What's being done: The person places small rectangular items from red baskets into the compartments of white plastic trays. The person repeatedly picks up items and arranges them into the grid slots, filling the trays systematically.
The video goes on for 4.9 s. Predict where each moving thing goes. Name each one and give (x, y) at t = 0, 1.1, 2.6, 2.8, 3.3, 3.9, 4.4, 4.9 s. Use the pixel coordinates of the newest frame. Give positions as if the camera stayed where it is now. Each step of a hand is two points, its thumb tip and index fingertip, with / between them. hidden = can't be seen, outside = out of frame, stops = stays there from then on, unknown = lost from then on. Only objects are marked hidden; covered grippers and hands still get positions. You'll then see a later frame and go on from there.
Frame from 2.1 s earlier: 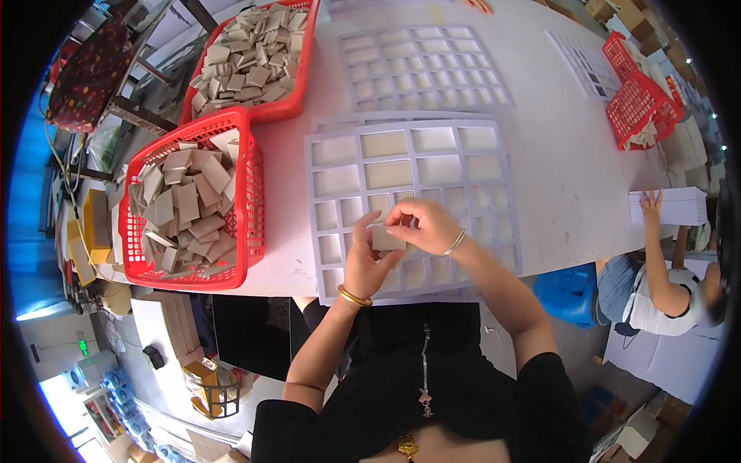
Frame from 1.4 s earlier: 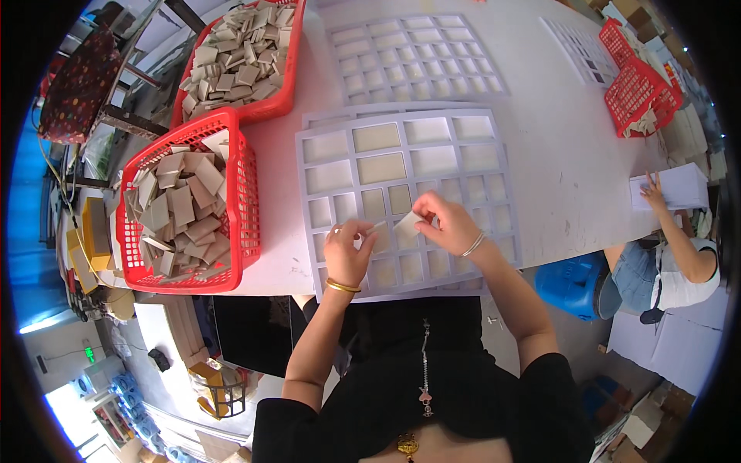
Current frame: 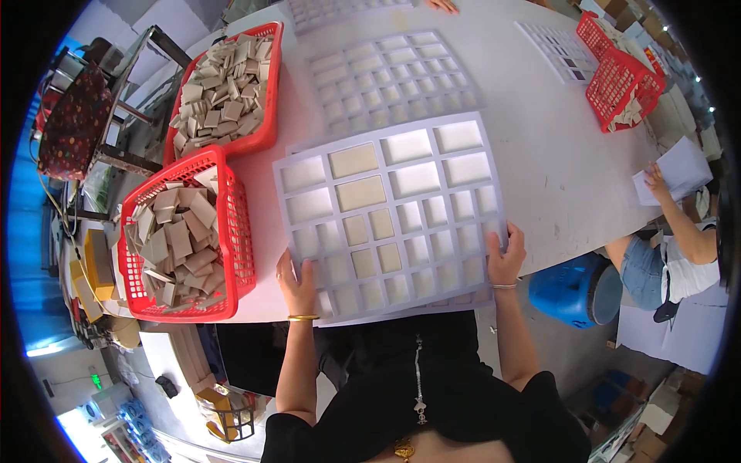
white compartment tray: (391, 218) (574, 208) stops
large beige rectangular card: hidden hidden (358, 241) (379, 233) (398, 253) (367, 176) stops
large beige rectangular card: hidden hidden (355, 292) (374, 289) (388, 288) (442, 205) (402, 142) (360, 151)
left hand: (306, 264)/(287, 249) (372, 255)/(368, 234) (340, 279)/(350, 275) (353, 280)/(365, 273) (379, 271)/(390, 252) (357, 194)/(367, 172) (364, 209)/(371, 194) (369, 215)/(370, 190)
right hand: (493, 234)/(504, 222) (554, 192)/(564, 177) (362, 254)/(352, 232) (380, 261)/(372, 231) (390, 258)/(388, 217) (459, 207)/(460, 188) (423, 153)/(425, 143) (373, 140)/(373, 136)

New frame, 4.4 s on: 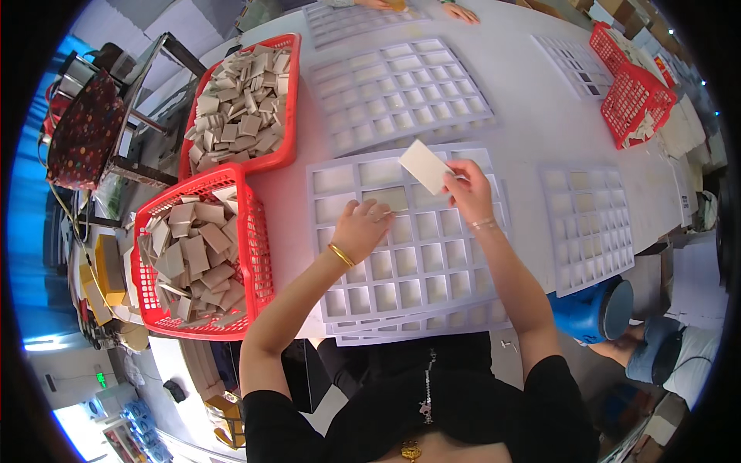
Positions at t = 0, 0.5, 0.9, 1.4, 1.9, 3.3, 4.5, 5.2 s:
large beige rectangular card: (426, 167) (381, 171) stops
handful of small beige tiles: hidden hidden hidden hidden hidden (364, 214) (342, 264) (361, 264)
left hand: (385, 230)/(392, 215) (389, 236)/(390, 211) (386, 239)/(388, 214) (327, 168)/(330, 160) (215, 139)/(219, 128) (351, 204)/(367, 190) (340, 262)/(340, 250) (352, 258)/(356, 241)
right hand: (445, 177)/(447, 166) (394, 160)/(394, 155) (395, 166)/(391, 159) (395, 186)/(395, 185) (391, 194)/(392, 188) (370, 214)/(377, 199) (381, 226)/(377, 221) (409, 216)/(410, 206)

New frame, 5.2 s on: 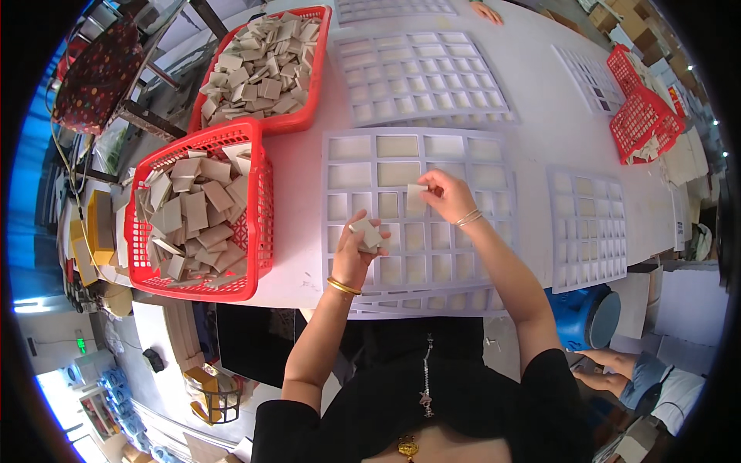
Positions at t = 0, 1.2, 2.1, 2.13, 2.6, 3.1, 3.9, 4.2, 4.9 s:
white compartment tray: (417, 208) (417, 208) (417, 208) (417, 208) (417, 209) (416, 207) (579, 223) (576, 225) (594, 232)
handful of small beige tiles: (368, 235) (378, 234) (386, 239) (386, 239) (386, 238) (386, 238) hidden hidden hidden
small beige tile: hidden (420, 225) (411, 238) (412, 238) (411, 237) (411, 237) hidden hidden hidden
left hand: (361, 227)/(366, 211) (385, 232)/(380, 226) (379, 249)/(394, 241) (378, 249)/(393, 241) (319, 234)/(309, 220) (316, 241)/(306, 226) (526, 254)/(528, 218) (428, 238)/(433, 206) (218, 212)/(210, 184)
right hand: (421, 193)/(422, 184) (425, 229)/(428, 220) (416, 238)/(419, 237) (417, 239)/(419, 239) (484, 231)/(502, 208) (504, 248)/(521, 233) (633, 250)/(647, 257) (589, 222)/(602, 216) (549, 204)/(556, 186)

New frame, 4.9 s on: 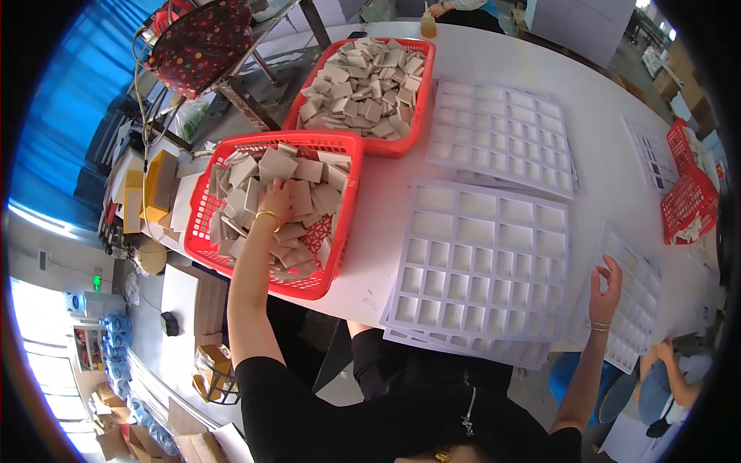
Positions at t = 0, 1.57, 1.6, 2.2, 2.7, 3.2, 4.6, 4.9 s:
large beige rectangular card: hidden (469, 246) (470, 244) (470, 231) stops
large beige rectangular card: hidden (485, 276) (490, 271) (553, 252) (498, 206) (473, 204) stops
handful of small beige tiles: hidden hidden hidden hidden hidden hidden (373, 106) (362, 122)
left hand: (293, 210)/(291, 182) (464, 224)/(466, 240) (466, 228)/(467, 241) (451, 228)/(454, 217) (456, 249)/(466, 242) (457, 253)/(466, 245) (381, 113)/(370, 112) (370, 144)/(366, 132)
right hand: (597, 273)/(605, 256) (483, 286)/(488, 279) (485, 283)/(490, 277) (550, 262)/(550, 259) (507, 209)/(508, 200) (479, 210)/(477, 206) (477, 224)/(476, 213) (476, 223)/(474, 216)

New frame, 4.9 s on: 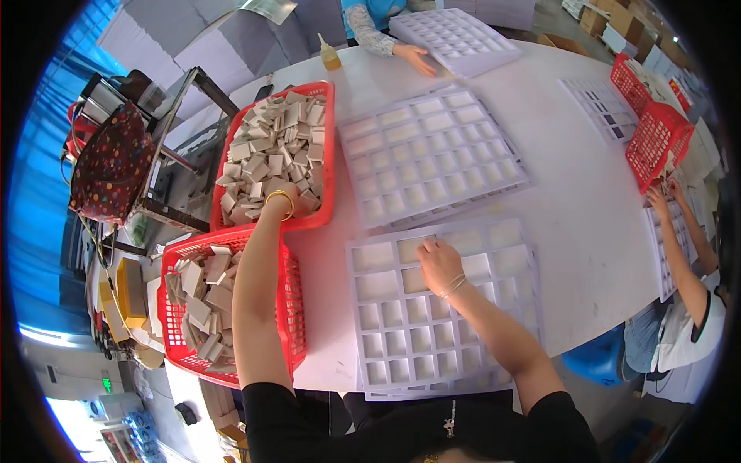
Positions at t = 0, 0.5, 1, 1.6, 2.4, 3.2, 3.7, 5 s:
handful of small beige tiles: (287, 189) (377, 233) (385, 297) (389, 323) (397, 319) (402, 329) (417, 330) (410, 333)
left hand: (302, 210)/(295, 197) (387, 240)/(389, 224) (395, 301)/(393, 282) (381, 322)/(389, 306) (394, 321)/(401, 312) (409, 332)/(405, 321) (415, 332)/(417, 322) (351, 339)/(336, 324)
right hand: (427, 262)/(423, 255) (428, 235)/(420, 222) (423, 298)/(423, 287) (420, 301)/(416, 293) (442, 294)/(441, 288) (455, 325)/(454, 318) (449, 330)/(447, 324) (527, 324)/(543, 309)

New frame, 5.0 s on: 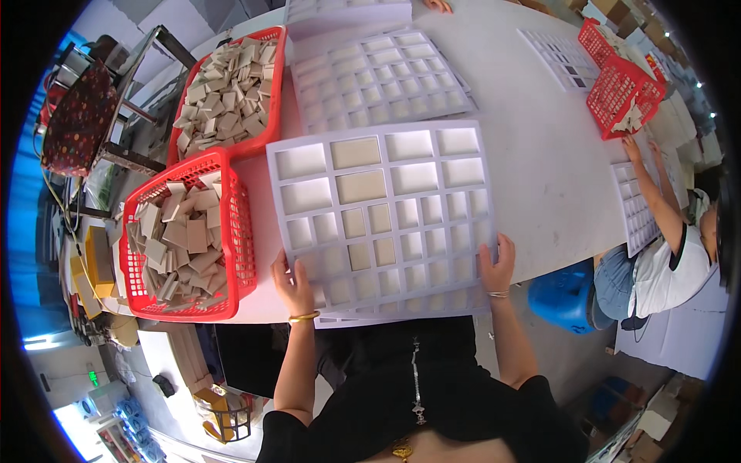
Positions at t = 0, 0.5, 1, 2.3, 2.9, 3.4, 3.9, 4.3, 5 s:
white compartment tray: (384, 220) (547, 203) (578, 219) stops
large beige rectangular card: hidden hidden hidden (200, 208) (352, 251) (376, 207) stops
large beige rectangular card: hidden hidden hidden hidden (371, 249) (459, 208) (422, 182) (383, 181) (375, 181)
left hand: (298, 264)/(284, 250) (482, 251)/(478, 214) (373, 261)/(367, 235) (203, 222)/(189, 224) (355, 258)/(354, 240) (361, 208)/(360, 194) (364, 209)/(375, 198) (361, 229)/(378, 220) (359, 227)/(374, 221)
right hand: (482, 248)/(499, 233) (616, 239)/(625, 239) (542, 212)/(555, 198) (485, 217)/(485, 204) (373, 263)/(376, 238) (471, 220)/(482, 201) (439, 188)/(443, 176) (400, 175)/(399, 169) (387, 191)/(381, 186)

